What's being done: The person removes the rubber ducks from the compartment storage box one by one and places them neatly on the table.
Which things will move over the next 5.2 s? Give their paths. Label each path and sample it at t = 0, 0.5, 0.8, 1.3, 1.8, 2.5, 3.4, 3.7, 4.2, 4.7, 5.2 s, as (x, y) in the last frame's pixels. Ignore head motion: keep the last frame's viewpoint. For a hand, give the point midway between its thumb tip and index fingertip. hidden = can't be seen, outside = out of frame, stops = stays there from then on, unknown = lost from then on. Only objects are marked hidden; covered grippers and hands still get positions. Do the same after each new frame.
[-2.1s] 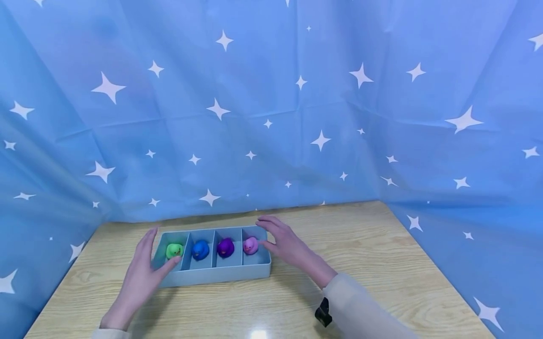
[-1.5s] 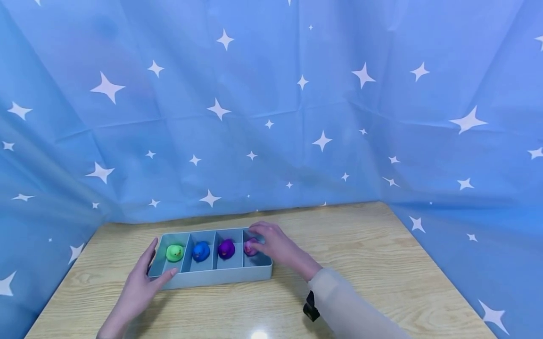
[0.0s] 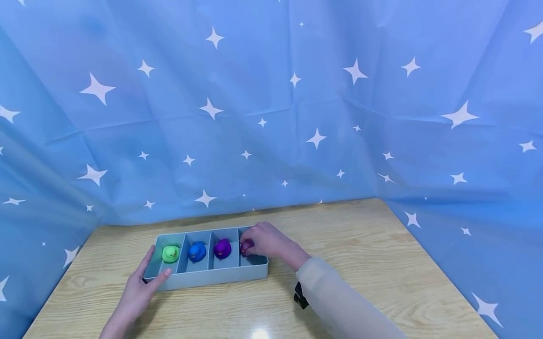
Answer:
pink rubber duck: (247, 248) (247, 251) (248, 251) (248, 248) (247, 247) (260, 226) (284, 239) stops
right hand: (250, 252) (249, 253) (249, 252) (248, 250) (249, 246) (265, 223) (288, 239) (287, 241) (289, 240) (288, 233) (263, 223)

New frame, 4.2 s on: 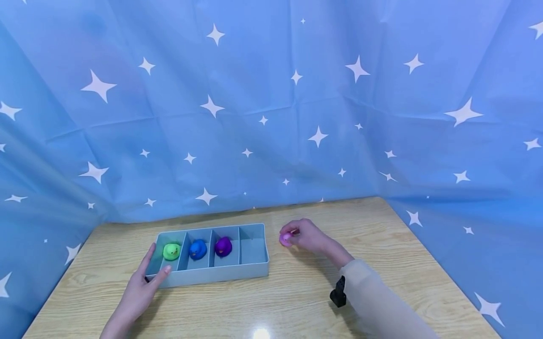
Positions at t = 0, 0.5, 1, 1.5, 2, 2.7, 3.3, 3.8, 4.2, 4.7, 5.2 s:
right hand: (290, 238) (289, 232) (264, 222) (232, 228) (225, 237) (224, 241) (223, 245) stops

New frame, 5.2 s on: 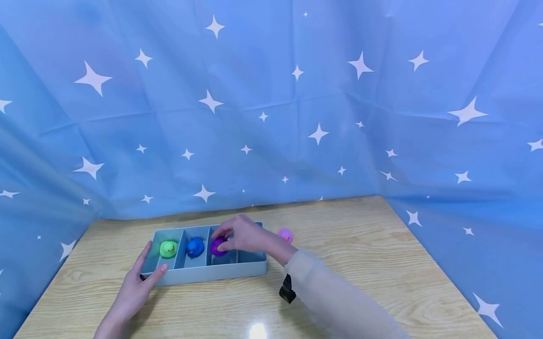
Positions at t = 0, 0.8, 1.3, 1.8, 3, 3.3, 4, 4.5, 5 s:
purple rubber duck: (219, 247) (239, 235) (261, 228) (279, 223) (306, 234) stops
right hand: (221, 246) (242, 231) (266, 225) (285, 222) (314, 234) (313, 235) (312, 236) (312, 234) (307, 224)

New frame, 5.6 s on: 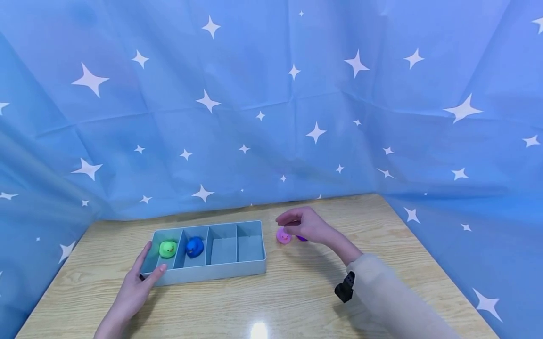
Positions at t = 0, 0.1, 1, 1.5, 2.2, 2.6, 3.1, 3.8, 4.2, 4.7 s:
right hand: (286, 226) (282, 228) (241, 232) (206, 245) (193, 249) (193, 246) (194, 248) (192, 251) (191, 252) (194, 249)

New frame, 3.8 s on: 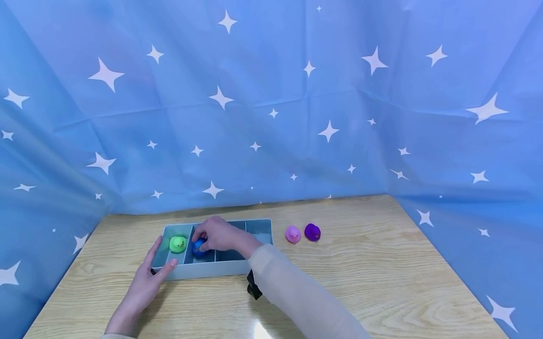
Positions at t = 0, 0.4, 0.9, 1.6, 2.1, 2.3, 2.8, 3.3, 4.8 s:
blue rubber duck: (199, 249) (198, 250) (201, 247) (238, 238) (290, 229) (303, 228) (324, 226) (333, 226) (334, 231)
right hand: (202, 247) (201, 249) (205, 246) (243, 236) (296, 226) (311, 225) (332, 223) (339, 223) (343, 232)

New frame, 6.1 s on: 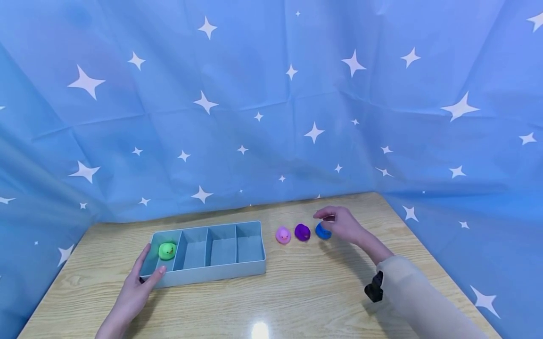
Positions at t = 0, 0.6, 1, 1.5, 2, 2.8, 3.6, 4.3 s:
right hand: (325, 220) (295, 219) (270, 224) (241, 234) (220, 241) (185, 249) (169, 245) (164, 247)

